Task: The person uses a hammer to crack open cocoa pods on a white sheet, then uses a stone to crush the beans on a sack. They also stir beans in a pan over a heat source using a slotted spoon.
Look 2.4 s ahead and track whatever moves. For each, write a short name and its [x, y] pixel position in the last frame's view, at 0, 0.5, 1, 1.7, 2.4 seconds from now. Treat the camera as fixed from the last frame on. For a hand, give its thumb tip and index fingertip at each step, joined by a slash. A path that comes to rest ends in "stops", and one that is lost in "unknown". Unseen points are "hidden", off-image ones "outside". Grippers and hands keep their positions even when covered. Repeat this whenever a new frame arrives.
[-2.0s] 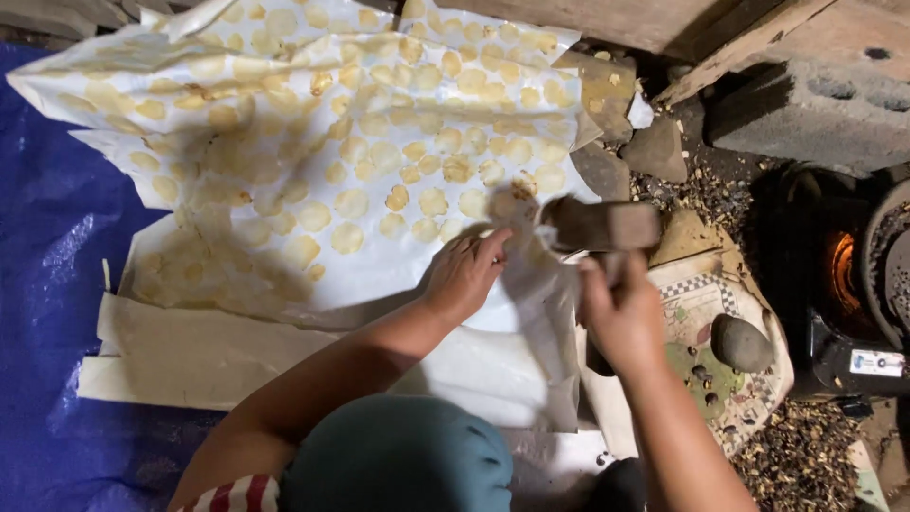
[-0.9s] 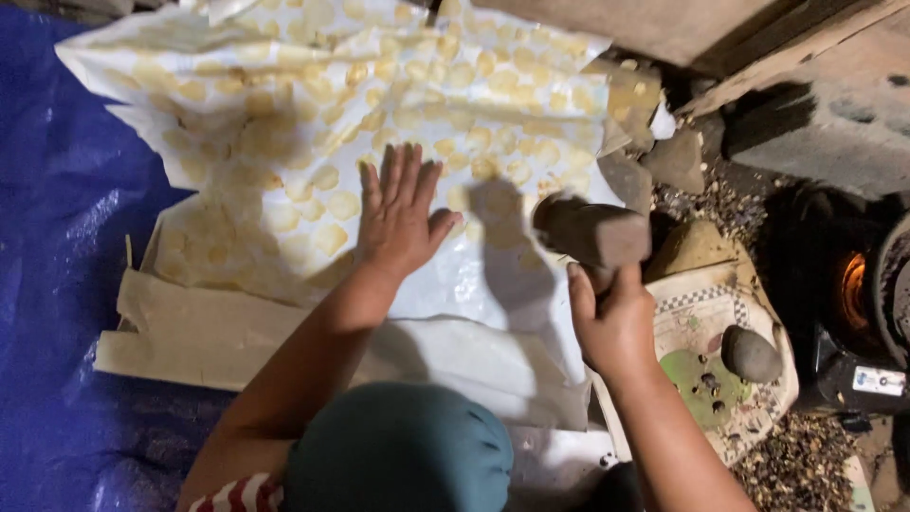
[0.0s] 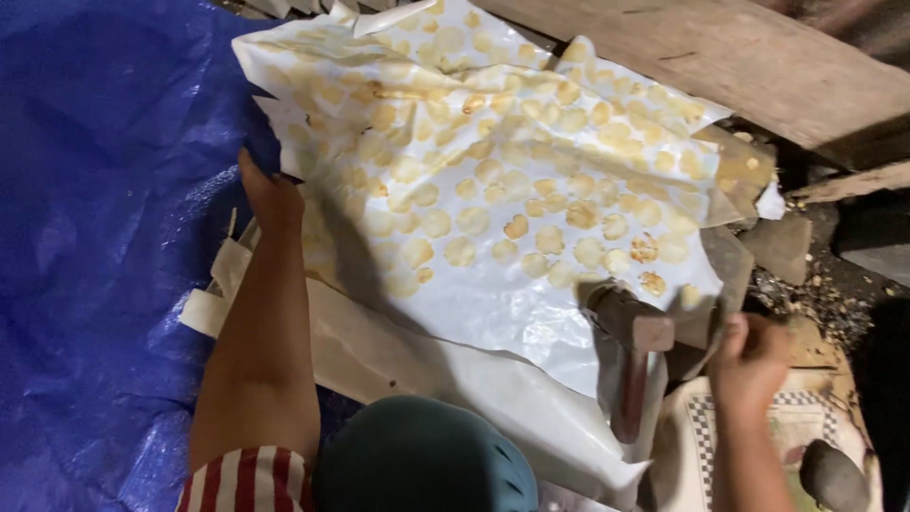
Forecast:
white sheet with yellow discs: [476, 206] [494, 209] [479, 191] [466, 204] [460, 191]
left hand: [278, 177]/[248, 146] [296, 147]/[286, 123] [206, 76]/[226, 93] [535, 291]/[537, 237] [534, 308]/[527, 281]
right hand: [734, 319]/[744, 324] [729, 254]/[730, 257] [744, 259]/[739, 258] [606, 362]/[635, 365] [610, 367]/[637, 377]

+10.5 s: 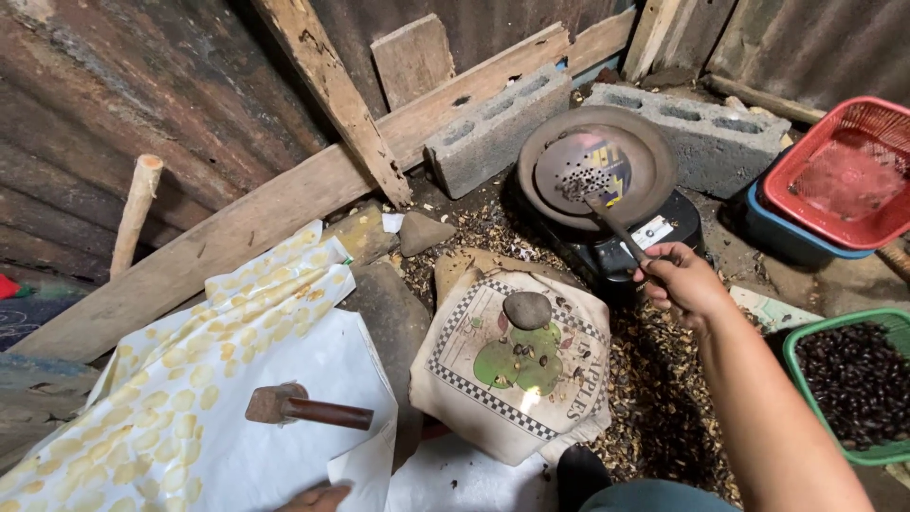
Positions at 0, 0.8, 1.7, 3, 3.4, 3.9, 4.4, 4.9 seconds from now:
slotted spoon with wooden handle: [587, 182] [538, 197] [604, 179] stops
round grey stone: [528, 309] [528, 309] [522, 309] [535, 344] [532, 336] [528, 336] [530, 354] [521, 336]
left hand: [338, 502]/[349, 491] [461, 243]/[485, 232] [516, 361]/[519, 349] [510, 357]/[505, 343] [485, 355]/[481, 337] [497, 354]/[491, 340] [498, 351]/[494, 343] [481, 352]/[483, 338]
right hand: [651, 264]/[649, 254] [628, 306]/[627, 280] [524, 337]/[503, 304] [528, 357]/[529, 328] [525, 344]/[529, 320] [522, 345]/[528, 320] [521, 372]/[514, 345] [512, 346]/[515, 317]

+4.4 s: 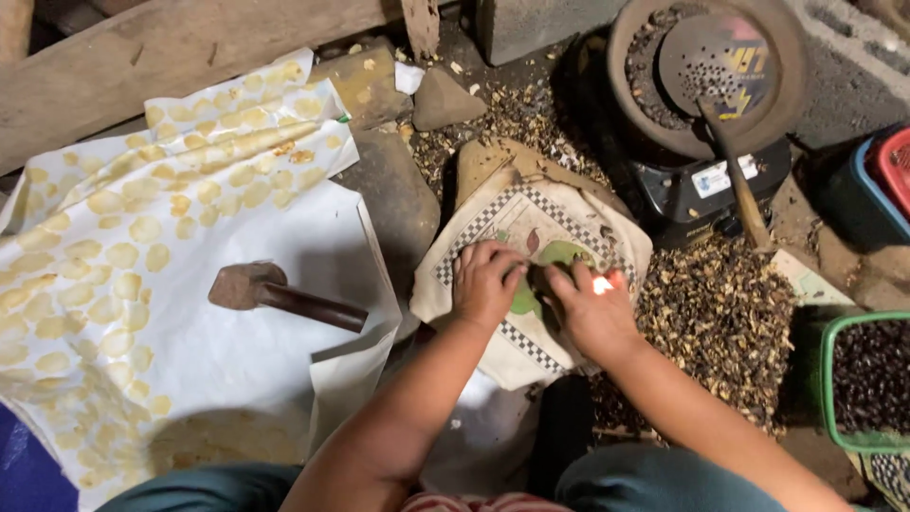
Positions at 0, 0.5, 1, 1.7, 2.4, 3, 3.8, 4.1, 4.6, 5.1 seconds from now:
slotted spoon with wooden handle: [714, 88] [714, 88] [714, 88] [714, 88] [714, 88] [714, 88] [714, 88] [714, 88] [714, 88] [803, 45]
round grey stone: [555, 280] [548, 257] [551, 264] [537, 260] [546, 239] [516, 239] [546, 251] [562, 246] [584, 255] [584, 255]
left hand: [523, 273]/[521, 262] [504, 270]/[510, 255] [527, 272]/[520, 258] [496, 257]/[498, 243] [492, 255]/[494, 241] [485, 267]/[488, 261] [523, 268]/[523, 230] [540, 312]/[510, 240] [539, 309]/[511, 241] [533, 293]/[509, 240]
right hand: [549, 303]/[548, 271] [545, 272]/[556, 239] [551, 282]/[563, 252] [532, 284]/[531, 249] [544, 252]/[556, 225] [520, 256]/[522, 223] [548, 270]/[555, 234] [563, 261]/[575, 234] [599, 232]/[628, 233] [819, 209]/[840, 160]

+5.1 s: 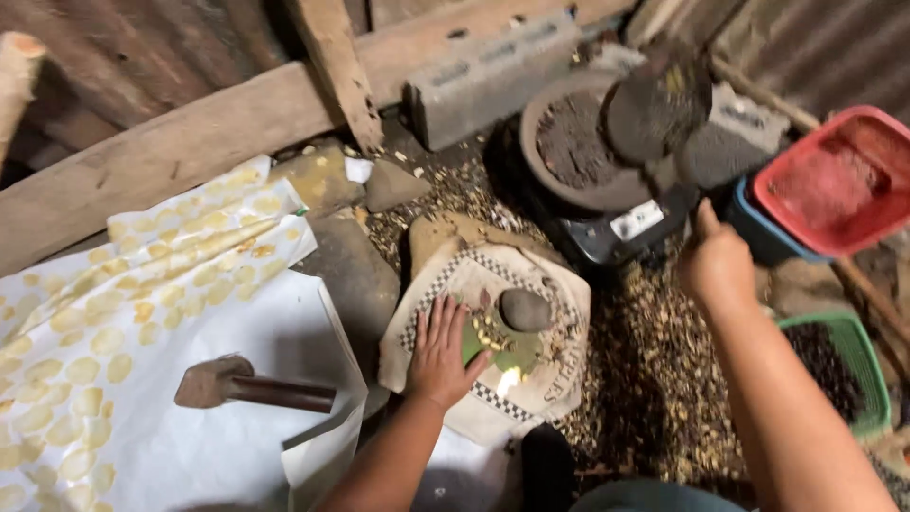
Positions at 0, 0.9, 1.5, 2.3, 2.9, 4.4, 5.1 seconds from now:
slotted spoon with wooden handle: [658, 121] [592, 142] [593, 143] [616, 145] [594, 160] [587, 137] [621, 154]
batch of dark roasting beans: [573, 139] [567, 122] [583, 127] [606, 131] [567, 147] [574, 123] [612, 144]
right hand: [698, 244]/[703, 205] [654, 232]/[652, 232] [645, 233]/[643, 230] [678, 235]/[682, 229] [662, 240]/[658, 239] [658, 229]/[661, 223] [686, 245]/[686, 240]

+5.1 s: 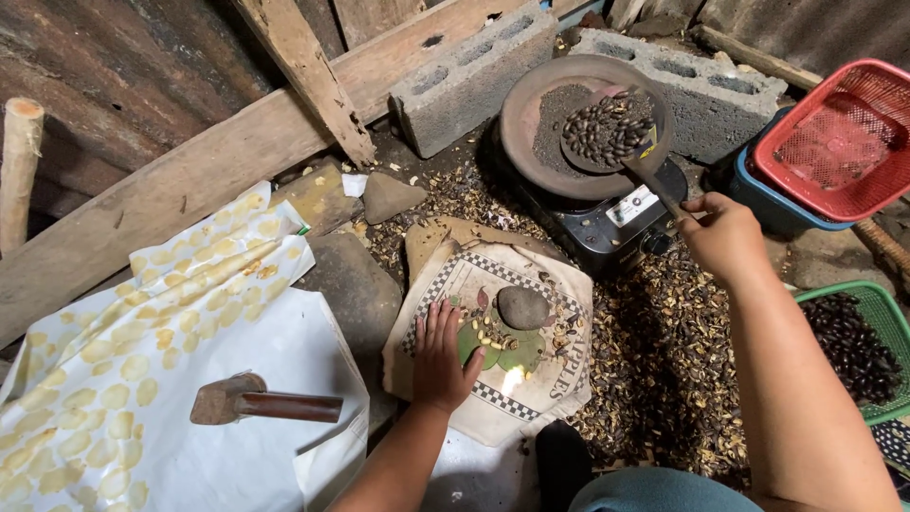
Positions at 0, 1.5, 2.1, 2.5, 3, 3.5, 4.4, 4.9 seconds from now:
slotted spoon with wooden handle: [611, 139] [557, 153] [601, 138] [601, 130] [579, 114] [583, 116] [573, 119] [573, 119]
batch of dark roasting beans: [606, 129] [557, 144] [599, 128] [599, 117] [576, 100] [580, 102] [567, 109] [567, 109]
left hand: [481, 350]/[456, 310] [485, 349]/[460, 309] [485, 349]/[459, 309] [484, 349]/[458, 309] [476, 344]/[456, 310] [468, 340]/[457, 313] [450, 318]/[448, 308] [471, 327]/[474, 311]
right hand: [684, 224]/[684, 219] [645, 232]/[642, 228] [659, 219]/[663, 215] [651, 224]/[656, 214] [623, 206]/[651, 202] [644, 259]/[662, 262] [504, 350]/[505, 347] [489, 320]/[489, 317]

